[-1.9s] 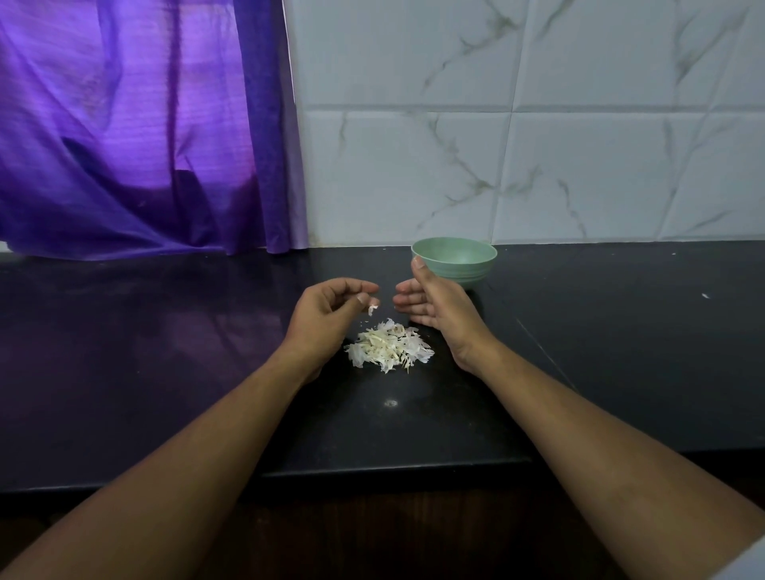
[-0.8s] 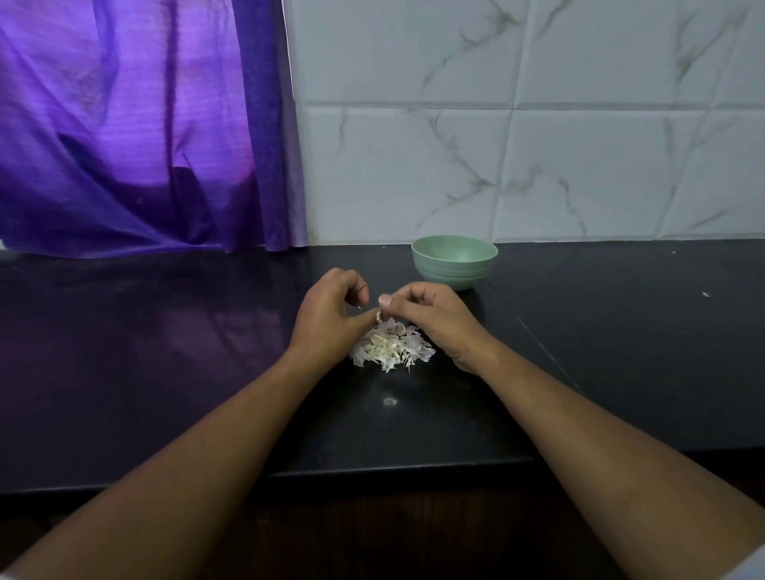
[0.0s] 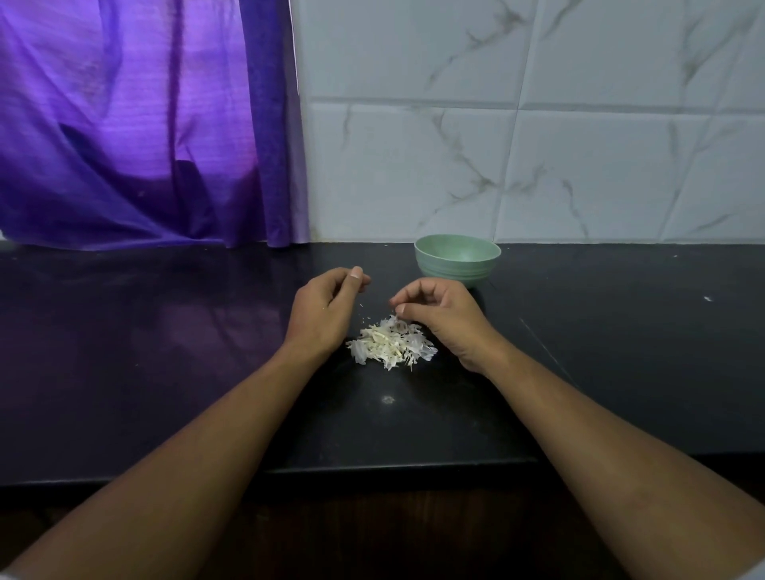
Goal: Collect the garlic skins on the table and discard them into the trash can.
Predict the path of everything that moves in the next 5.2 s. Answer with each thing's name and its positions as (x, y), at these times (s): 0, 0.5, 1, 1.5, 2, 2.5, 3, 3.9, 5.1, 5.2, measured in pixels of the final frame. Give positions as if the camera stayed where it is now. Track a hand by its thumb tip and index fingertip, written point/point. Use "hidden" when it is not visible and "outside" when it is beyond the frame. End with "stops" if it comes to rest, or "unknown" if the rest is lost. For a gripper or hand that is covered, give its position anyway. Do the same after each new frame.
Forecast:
large bunch of garlic skins: (391, 343) (391, 343) (391, 343) (372, 340) (355, 325) (406, 304) (556, 325) outside outside outside
left hand: (356, 269)/(369, 280) (370, 259)/(380, 277) (362, 258)/(391, 281) (326, 250)/(356, 275) (342, 258)/(368, 283) (342, 261)/(366, 280) (515, 257)/(540, 270) outside outside outside
right hand: (399, 312)/(397, 306) (407, 295)/(390, 300) (410, 287)/(395, 290) (342, 356)/(346, 315) (353, 331)/(359, 328) (393, 272)/(411, 312) (572, 257)/(581, 299) outside outside outside

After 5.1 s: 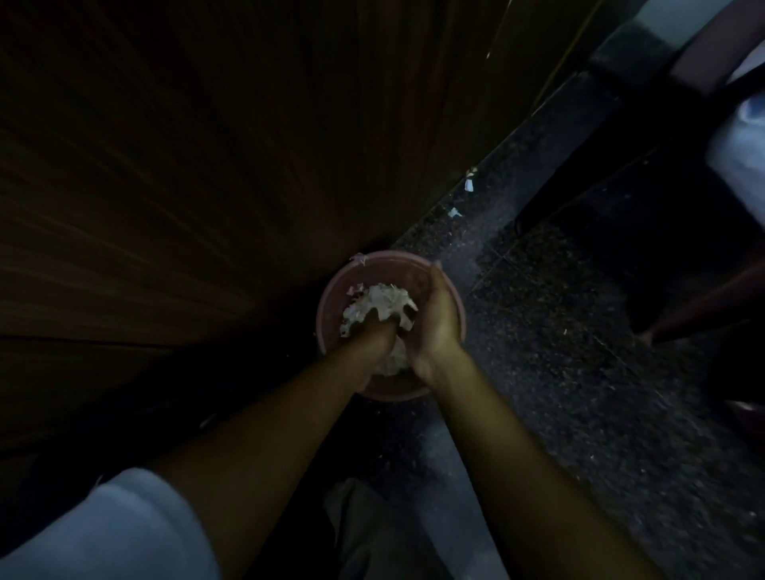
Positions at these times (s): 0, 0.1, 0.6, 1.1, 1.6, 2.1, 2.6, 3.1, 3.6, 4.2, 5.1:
left hand: (402, 304)/(393, 315) (399, 287)/(403, 302) (378, 266)/(387, 277) (229, 184)/(279, 162) unknown
right hand: (422, 277)/(383, 289) (410, 294)/(394, 303) (388, 294)/(404, 296) (295, 175)/(306, 234) unknown

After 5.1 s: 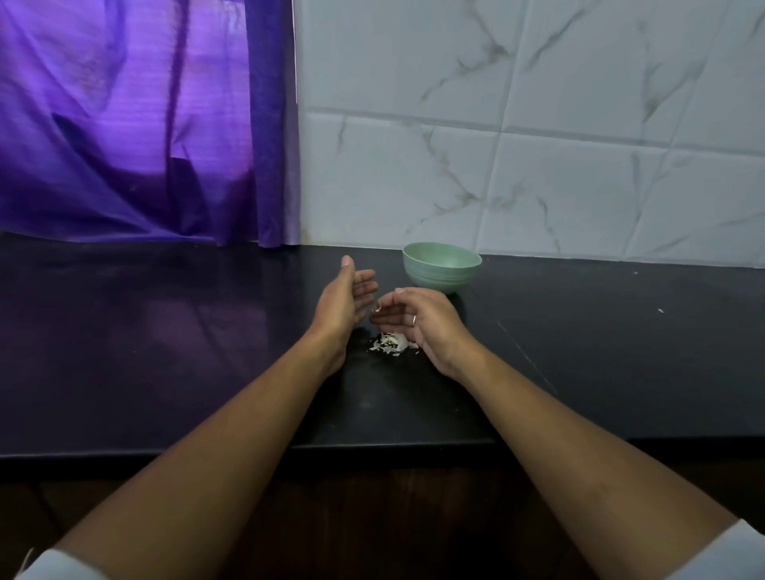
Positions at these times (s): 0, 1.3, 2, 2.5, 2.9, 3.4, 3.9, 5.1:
small bunch of garlic skins: (392, 343) (392, 343) (464, 342) (524, 340) outside outside outside hidden
left hand: (347, 258)/(378, 275) (349, 259)/(375, 276) (324, 264)/(353, 278) (447, 283)/(478, 295) outside outside outside outside
right hand: (394, 295)/(379, 306) (387, 336)/(410, 321) (354, 323)/(377, 338) (513, 302)/(528, 334) outside outside outside outside

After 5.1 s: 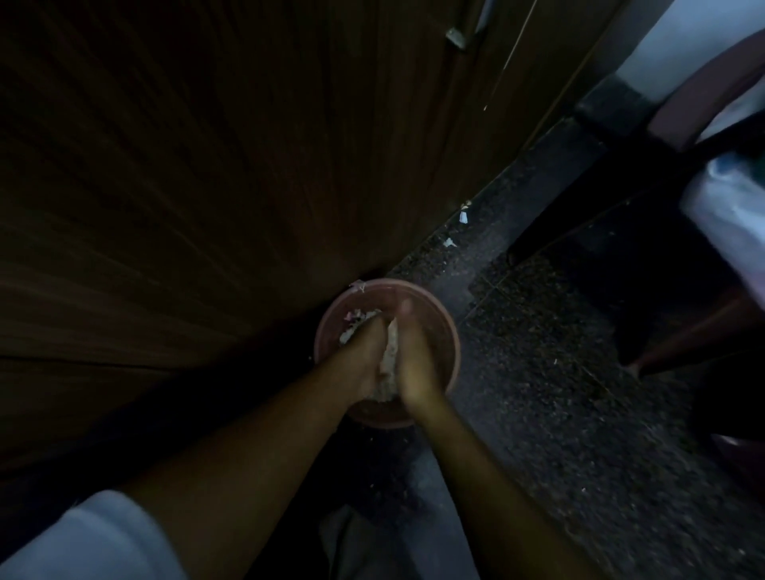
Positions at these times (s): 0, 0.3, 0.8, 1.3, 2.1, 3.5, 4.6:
left hand: (393, 315)/(396, 323) (370, 292)/(384, 298) (156, 168)/(219, 136) unknown
right hand: (404, 313)/(400, 308) (401, 312)/(402, 315) (311, 115)/(295, 201) unknown

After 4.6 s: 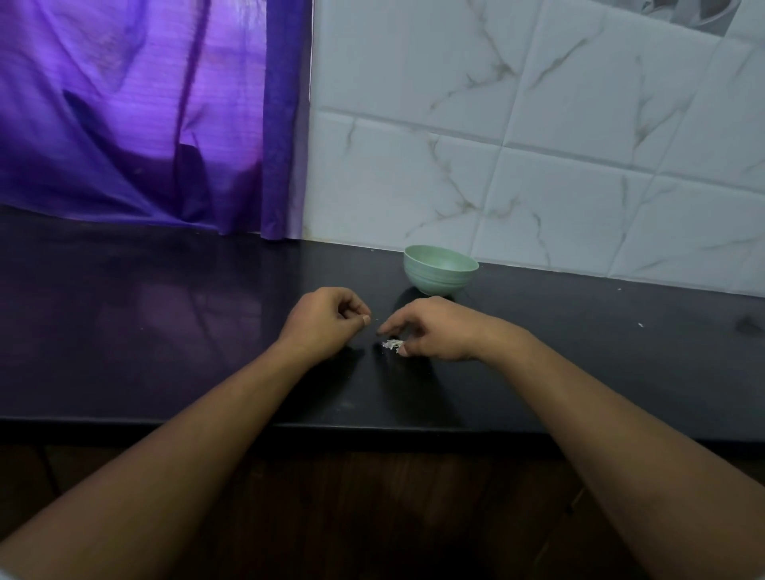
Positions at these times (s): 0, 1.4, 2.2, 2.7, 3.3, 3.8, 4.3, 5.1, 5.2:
pinch of garlic skin scraps: (393, 344) (349, 314) (346, 319) (349, 319) (341, 316) (326, 309) stops
tiny garlic skin flakes: hidden (403, 348) (403, 348) (403, 348) (403, 348) (401, 346) (382, 338) stops
left hand: (365, 318)/(364, 320) (330, 288)/(365, 297) (329, 287)/(371, 292) (329, 287)/(367, 289) (318, 282)/(355, 291) (303, 276)/(340, 284) stops
right hand: (401, 348)/(377, 330) (367, 299)/(356, 298) (368, 292)/(353, 291) (343, 291)/(354, 295) (374, 281)/(367, 291) (407, 330)/(415, 319) (396, 330)/(365, 322) (365, 327)/(386, 309) (362, 331)/(387, 309)

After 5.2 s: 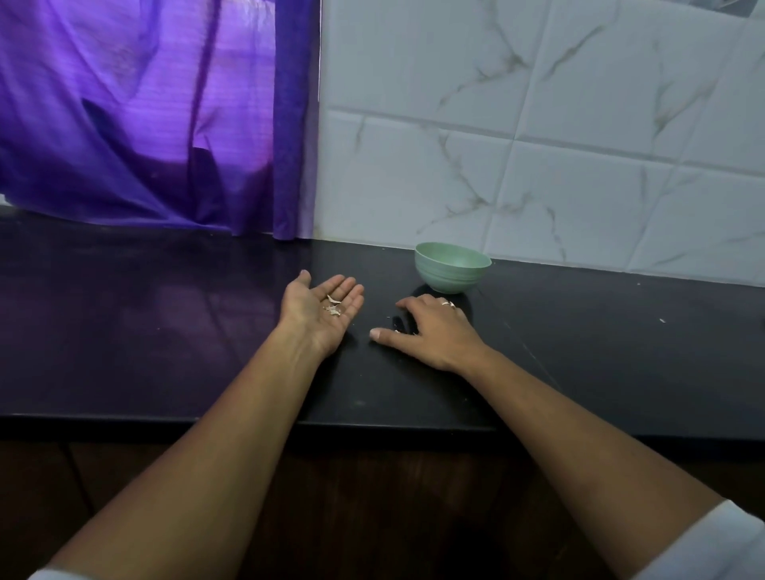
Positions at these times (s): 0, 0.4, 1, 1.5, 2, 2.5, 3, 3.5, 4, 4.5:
tiny garlic skin flakes: (394, 336) (394, 336) (394, 336) (394, 336) (394, 336) (394, 336) (394, 336) (388, 338) (390, 337) (359, 283)
right hand: (374, 329)/(399, 307) (443, 325)/(431, 314) (383, 307)/(407, 309) (420, 320)/(420, 316) (416, 344)/(418, 324) (416, 318)/(418, 322) (389, 321)/(396, 321) (393, 338)/(374, 331) (396, 328)/(386, 335) (380, 280)/(376, 279)

